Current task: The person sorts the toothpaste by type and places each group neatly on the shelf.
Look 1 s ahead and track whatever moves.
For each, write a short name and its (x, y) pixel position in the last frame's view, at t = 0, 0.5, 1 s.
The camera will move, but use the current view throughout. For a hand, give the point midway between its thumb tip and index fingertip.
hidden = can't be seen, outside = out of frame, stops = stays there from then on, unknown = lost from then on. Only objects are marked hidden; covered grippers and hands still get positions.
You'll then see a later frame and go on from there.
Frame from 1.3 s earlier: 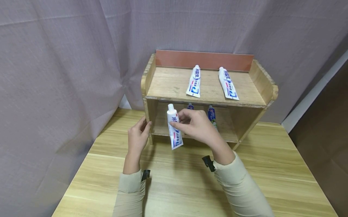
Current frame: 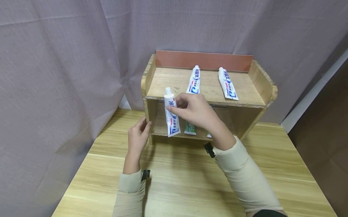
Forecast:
white toothpaste tube: (171, 113) (169, 102) (163, 90)
right hand: (176, 107) (174, 96) (168, 82)

